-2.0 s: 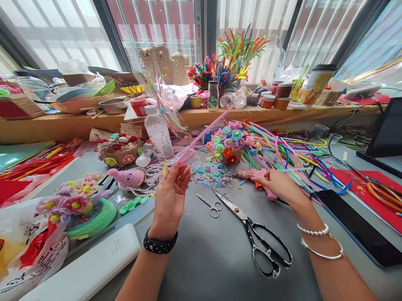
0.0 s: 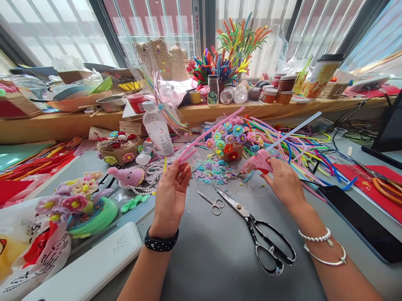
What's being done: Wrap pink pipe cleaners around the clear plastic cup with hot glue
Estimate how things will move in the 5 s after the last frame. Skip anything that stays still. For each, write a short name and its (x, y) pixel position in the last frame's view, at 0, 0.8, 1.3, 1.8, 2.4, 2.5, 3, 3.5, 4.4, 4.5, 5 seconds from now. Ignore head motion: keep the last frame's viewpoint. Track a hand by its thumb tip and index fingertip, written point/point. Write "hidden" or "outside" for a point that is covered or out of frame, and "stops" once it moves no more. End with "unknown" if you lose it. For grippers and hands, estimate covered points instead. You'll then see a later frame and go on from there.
pink pipe cleaner: (209, 130) (208, 131) (208, 132) (206, 128) (206, 130) (208, 132) (211, 131) (230, 146) (236, 145) stops
clear plastic cup: (187, 157) (187, 158) (187, 158) (185, 157) (185, 157) (185, 158) (190, 158) (204, 162) (210, 165) stops
pink hot glue gun: (259, 162) (259, 168) (270, 160) (263, 163) (269, 154) (269, 154) (260, 147) (248, 154) (248, 157) stops
left hand: (176, 164)/(178, 163) (175, 163)/(177, 162) (175, 164)/(176, 163) (173, 164)/(174, 163) (174, 164)/(175, 163) (174, 164)/(175, 163) (178, 164)/(180, 164) (199, 166)/(198, 171) (206, 169)/(207, 175) stops
right hand: (265, 171)/(265, 164) (270, 176)/(265, 169) (274, 169)/(279, 158) (266, 172)/(270, 162) (267, 164)/(279, 155) (267, 164)/(278, 155) (256, 160)/(264, 154) (243, 167)/(254, 158) (246, 170)/(258, 159) (246, 170)/(258, 158) (250, 170)/(260, 161)

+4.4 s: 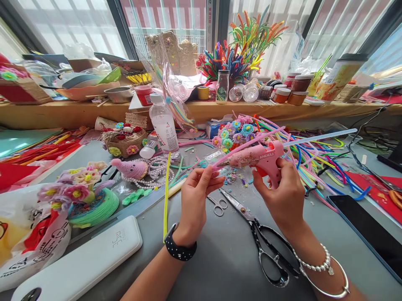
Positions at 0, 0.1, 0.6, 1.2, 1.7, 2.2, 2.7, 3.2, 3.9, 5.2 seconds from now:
pink hot glue gun: (261, 157) (261, 157) (264, 158) (267, 158) (268, 157) (271, 157) (273, 157) (275, 156) (278, 156) (281, 155)
right hand: (255, 171)/(269, 160) (255, 171)/(269, 160) (259, 172)/(271, 162) (260, 172)/(273, 163) (262, 171)/(276, 162) (264, 171)/(278, 161) (266, 171)/(279, 161) (269, 170)/(280, 161) (272, 170)/(283, 161) (275, 169)/(286, 161)

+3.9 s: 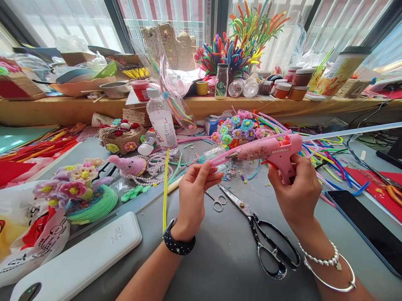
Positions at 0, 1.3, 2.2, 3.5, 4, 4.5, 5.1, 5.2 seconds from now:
pink pipe cleaner: (248, 145) (245, 145) (216, 124) (256, 129) (257, 129) (254, 131) stops
clear plastic cup: (215, 160) (216, 157) (187, 146) (212, 155) (211, 156) (208, 155) stops
pink hot glue gun: (277, 151) (280, 150) (288, 151) hidden hidden hidden hidden hidden
left hand: (211, 162)/(210, 170) (212, 163)/(212, 170) (178, 150)/(179, 156) (202, 159)/(201, 162) (201, 158)/(200, 161) (198, 157)/(198, 159) stops
right hand: (271, 166)/(283, 157) (274, 165)/(286, 157) (279, 163)/(297, 155) (242, 129)/(239, 136) (242, 131)/(238, 139) (238, 134)/(237, 141) stops

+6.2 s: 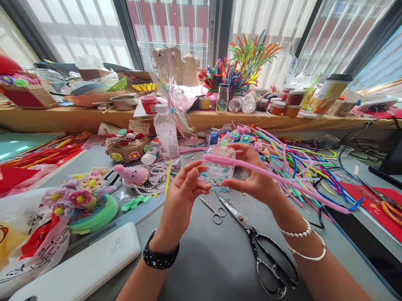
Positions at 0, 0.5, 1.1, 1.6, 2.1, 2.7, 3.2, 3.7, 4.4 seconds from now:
pink pipe cleaner: (275, 176) (257, 202) (210, 223) (159, 209) (160, 195) (163, 196) (167, 196) (168, 192) (165, 194)
clear plastic cup: (220, 164) (210, 168) (217, 170) (205, 166) (205, 166) (207, 169) (210, 171) (211, 172) (209, 174)
left hand: (199, 169)/(203, 164) (202, 172)/(211, 158) (197, 167)/(217, 163) (211, 179)/(204, 158) (198, 182)/(197, 150) (199, 182)/(196, 150) (202, 184)/(198, 151) (201, 182)/(199, 152) (208, 184)/(200, 155)
right hand: (219, 185)/(226, 150) (204, 190)/(220, 155) (218, 192)/(222, 164) (206, 191)/(217, 176) (219, 186)/(213, 189) (218, 189)/(212, 189) (224, 176)/(223, 180) (226, 173)/(226, 178) (222, 176)/(223, 184)

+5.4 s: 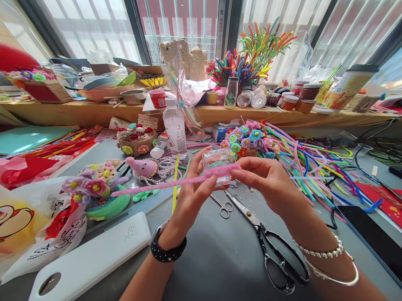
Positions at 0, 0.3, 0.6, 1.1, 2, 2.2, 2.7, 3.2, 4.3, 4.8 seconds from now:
pink pipe cleaner: (176, 183) (177, 182) (177, 182) (175, 183) (174, 184) (175, 184) (175, 186) (173, 186) (173, 186) (192, 172)
clear plastic cup: (219, 166) (220, 166) (220, 167) (220, 166) (219, 167) (219, 167) (219, 167) (218, 167) (218, 166) (225, 173)
left hand: (217, 174)/(211, 147) (218, 173)/(212, 148) (218, 174)/(213, 148) (221, 174)/(210, 145) (220, 173)/(212, 149) (221, 173)/(212, 150) (222, 174)/(211, 149) (221, 173)/(213, 150) (220, 172)/(209, 147) (214, 169)/(229, 173)
right hand: (230, 172)/(229, 177) (230, 173)/(231, 178) (230, 173)/(230, 177) (231, 172)/(232, 178) (230, 174)/(230, 177) (227, 177)/(226, 175) (226, 175)/(223, 176) (226, 176)/(224, 177) (234, 164)/(233, 170) (249, 157)/(247, 168)

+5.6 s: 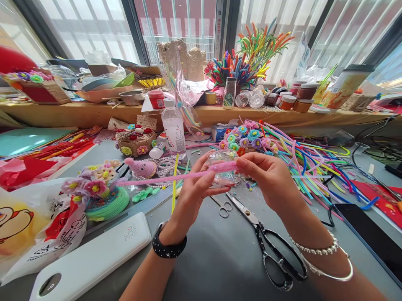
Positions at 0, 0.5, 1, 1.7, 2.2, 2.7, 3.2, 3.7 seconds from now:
pink pipe cleaner: (178, 177) (180, 190) (181, 192) (195, 199) (211, 212) (236, 209) (253, 219) (277, 246)
clear plastic cup: (224, 168) (217, 167) (210, 166) (226, 159) (239, 154) (254, 152) (248, 170) (255, 211)
left hand: (216, 170)/(214, 151) (209, 169)/(210, 154) (208, 170)/(203, 154) (233, 191)/(209, 145) (236, 197)/(218, 148) (217, 175)/(221, 173) (205, 163)/(205, 174) (208, 164)/(207, 180)
right hand: (235, 162)/(235, 168) (229, 165)/(229, 167) (227, 175)/(229, 161) (245, 160)/(244, 150) (258, 146)/(255, 140) (273, 137)/(269, 134) (260, 154)/(253, 150) (271, 190)/(259, 187)

